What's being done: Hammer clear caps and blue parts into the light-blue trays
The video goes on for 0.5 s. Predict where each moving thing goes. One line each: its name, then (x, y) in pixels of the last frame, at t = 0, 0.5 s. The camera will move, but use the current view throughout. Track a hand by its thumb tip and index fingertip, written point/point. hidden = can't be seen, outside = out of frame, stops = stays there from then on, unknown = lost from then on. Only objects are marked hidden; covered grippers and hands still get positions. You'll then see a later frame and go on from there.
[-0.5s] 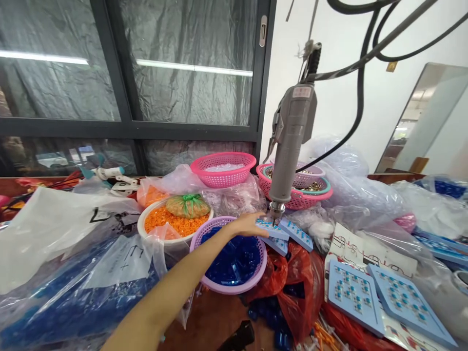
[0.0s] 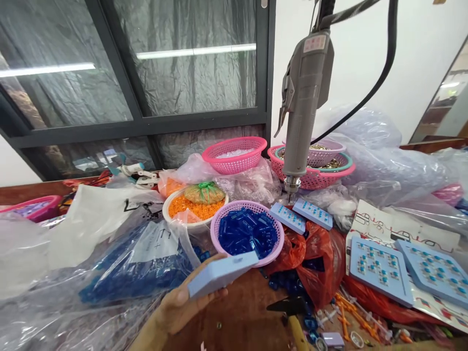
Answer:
light-blue tray with small studs: (223, 273) (241, 327)
left hand: (187, 290)/(226, 256) outside/(233, 302)

